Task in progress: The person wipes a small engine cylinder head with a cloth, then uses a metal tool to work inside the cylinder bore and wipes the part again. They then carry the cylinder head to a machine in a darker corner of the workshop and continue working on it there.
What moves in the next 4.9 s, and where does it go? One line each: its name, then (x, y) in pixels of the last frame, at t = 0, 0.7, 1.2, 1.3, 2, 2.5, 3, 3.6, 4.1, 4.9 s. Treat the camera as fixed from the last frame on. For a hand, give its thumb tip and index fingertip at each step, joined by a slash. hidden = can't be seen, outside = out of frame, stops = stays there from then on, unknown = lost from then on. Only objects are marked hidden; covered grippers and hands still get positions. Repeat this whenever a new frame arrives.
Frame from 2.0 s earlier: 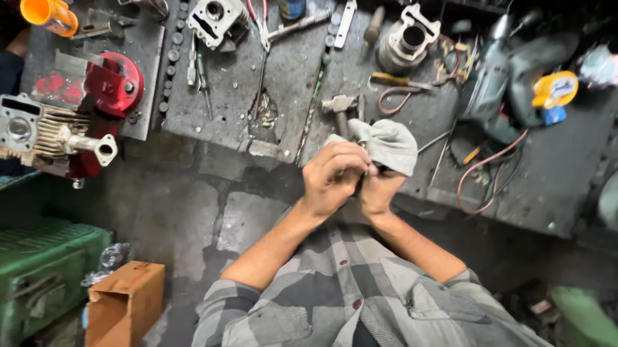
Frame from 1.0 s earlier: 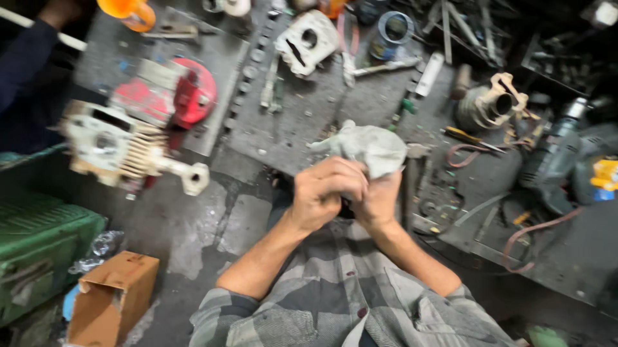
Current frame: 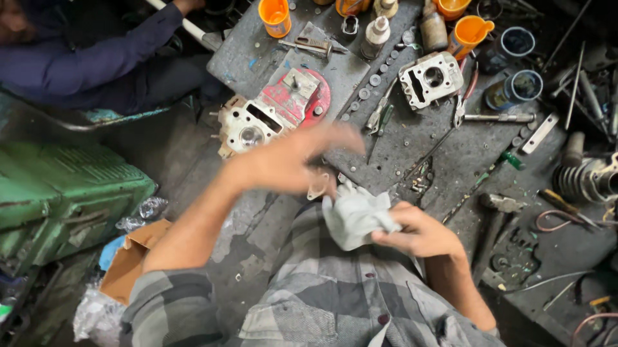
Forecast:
light grey cloth: (357, 217) (351, 193) (298, 151) (316, 150) (357, 139) (263, 232) (323, 166) (292, 131) (285, 145) (284, 144)
left hand: (334, 189)/(354, 147) (346, 235)/(350, 228) (284, 216)/(289, 211) (275, 214)/(281, 212) (261, 197)/(267, 193) (269, 254)/(263, 245) (293, 215)/(296, 193) (291, 215)/(298, 204) (282, 211)/(288, 200) (269, 216)/(273, 204)
right hand: (378, 240)/(377, 238) (339, 202)/(326, 169) (286, 135)/(268, 120) (295, 126)/(286, 114) (314, 160)/(315, 154) (300, 243)/(294, 230) (319, 187)/(324, 173) (318, 152)/(288, 131) (315, 155)/(290, 144) (311, 151)/(287, 139)

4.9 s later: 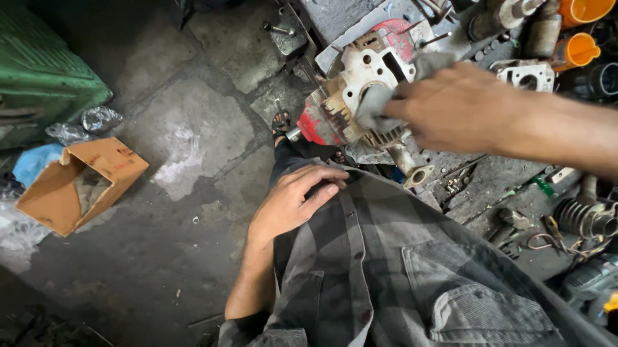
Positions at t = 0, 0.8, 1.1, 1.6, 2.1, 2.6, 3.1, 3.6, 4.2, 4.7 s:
light grey cloth: (379, 106) (384, 94) (393, 94) (414, 110) (382, 106) (437, 149) (348, 84) (542, 113) (488, 142) (616, 162)
left hand: (337, 189)/(343, 176) (343, 188)/(352, 175) (337, 189)/(343, 176) (338, 185)/(345, 171) (297, 134)/(303, 128) (338, 79)/(336, 57) (329, 71)/(334, 40) (464, 236)/(473, 210) (502, 203)/(539, 205) (524, 246)/(523, 236)
right hand: (416, 126)/(385, 100) (397, 126)/(375, 100) (419, 119)/(404, 94) (415, 116)/(392, 114) (417, 128)/(391, 104) (456, 143)/(428, 147) (366, 117)/(371, 86) (544, 122)/(561, 110) (498, 154)/(510, 156) outside/(600, 122)

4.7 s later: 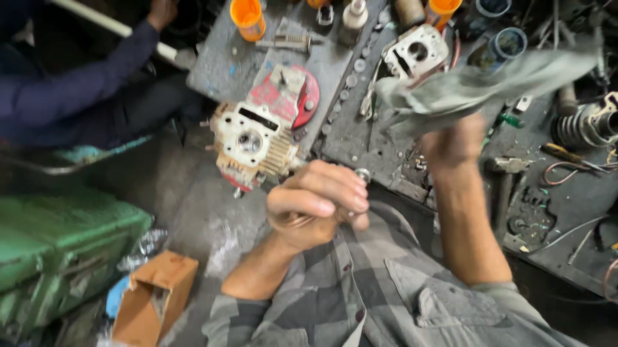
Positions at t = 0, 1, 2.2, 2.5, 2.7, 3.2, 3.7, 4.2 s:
light grey cloth: (468, 89) (363, 170) (382, 160) (376, 176) (368, 175) (353, 221) (263, 141) (276, 146)
small metal engine valve: (361, 177) hidden (266, 66) (270, 70) stops
left hand: (356, 211)/(330, 206) (360, 206)/(376, 207) (265, 75)/(268, 66) (270, 79)/(274, 69) (274, 75)/(282, 48) (299, 230)/(305, 222) (249, 200)/(256, 200) (186, 177)/(197, 180)
right hand: (459, 73)/(437, 64) (373, 172)/(356, 158) (384, 185)/(376, 163) (392, 200)/(380, 179) (372, 212)/(369, 197) (396, 255)/(387, 236) (288, 168)/(269, 149) (300, 170)/(284, 150)

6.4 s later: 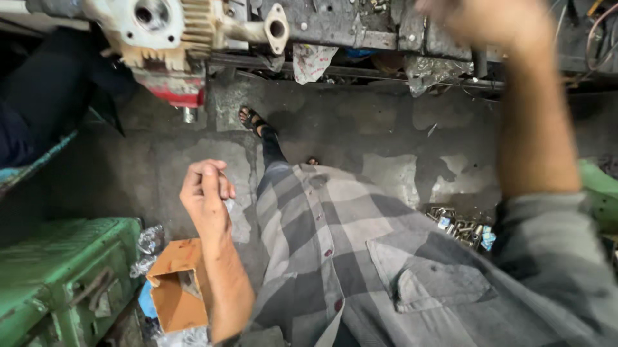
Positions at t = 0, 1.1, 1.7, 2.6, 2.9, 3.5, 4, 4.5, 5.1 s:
speckled grey knitted rag: hidden (424, 85) (404, 208) (297, 108) (285, 100) (273, 86) (284, 93) (291, 80) (263, 90)
left hand: (207, 166)/(220, 170) (275, 214)/(283, 213) (383, 201)/(370, 191) (333, 182)/(332, 139) (323, 143)/(333, 145) (290, 131)/(306, 114) (316, 125)/(294, 91) (317, 109)/(311, 86) (281, 107)/(289, 93)
right hand: (413, 43)/(408, 37) (438, 92)/(434, 79) (437, 205)/(450, 193) (276, 81)/(265, 68) (220, 33)/(213, 23) outside (221, 5)/outside outside outside

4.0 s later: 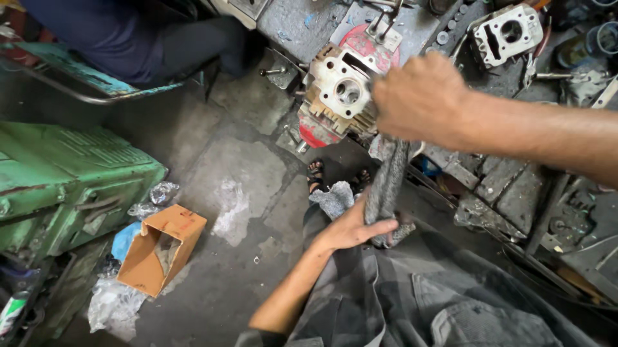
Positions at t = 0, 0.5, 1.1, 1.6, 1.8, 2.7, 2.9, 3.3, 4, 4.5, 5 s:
speckled grey knitted rag: (386, 188) (399, 184) (373, 177) (365, 169) (365, 161) (387, 148) (373, 160) (384, 160) (381, 154) (373, 154) (375, 164)
left hand: (393, 223)/(388, 185) (406, 217)/(408, 196) (380, 198)/(390, 190) (370, 184)/(379, 164) (364, 184)/(374, 162) (376, 183)/(388, 167) (373, 179)/(387, 167) (380, 177)/(392, 157) (366, 181)/(374, 157) (359, 183)/(368, 165) (385, 177)/(394, 181)
right hand: (389, 116)/(393, 101) (388, 90)/(375, 78) (380, 102)/(374, 86) (385, 113)/(391, 101) (376, 103)/(370, 94) (402, 100)/(404, 94) (381, 114)/(379, 111) (412, 106)/(412, 104) (431, 90)/(411, 85) (366, 105)/(357, 106) (371, 118)/(382, 115)

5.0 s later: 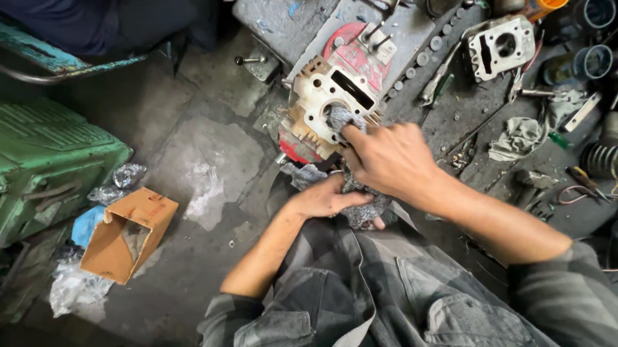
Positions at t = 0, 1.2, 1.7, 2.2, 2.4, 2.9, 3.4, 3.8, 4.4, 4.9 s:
speckled grey knitted rag: (359, 188) (363, 185) (362, 180) (372, 190) (352, 190) (374, 209) (364, 178) hidden hidden hidden
finned cylinder head with intake pipe: (330, 109) (330, 109) (330, 109) (330, 109) (330, 109) (330, 109) (330, 109) (330, 109) (335, 113) (356, 134)
left hand: (368, 200)/(377, 202) (367, 208)/(373, 206) (346, 205)/(357, 206) (362, 211)/(374, 212) (354, 228)/(369, 203) (343, 178)/(347, 177) (386, 211)/(382, 205) (345, 199)/(344, 198) (296, 122)/(274, 102) (228, 200)/(274, 194)
right hand: (358, 143)/(370, 140) (365, 142)/(370, 126) (395, 133)/(394, 126) (393, 154)/(391, 142) (380, 175)/(396, 169) (403, 243)/(402, 226) (373, 189)/(383, 182) (445, 172)/(442, 171) (398, 145)/(365, 142) (392, 182)/(383, 170)

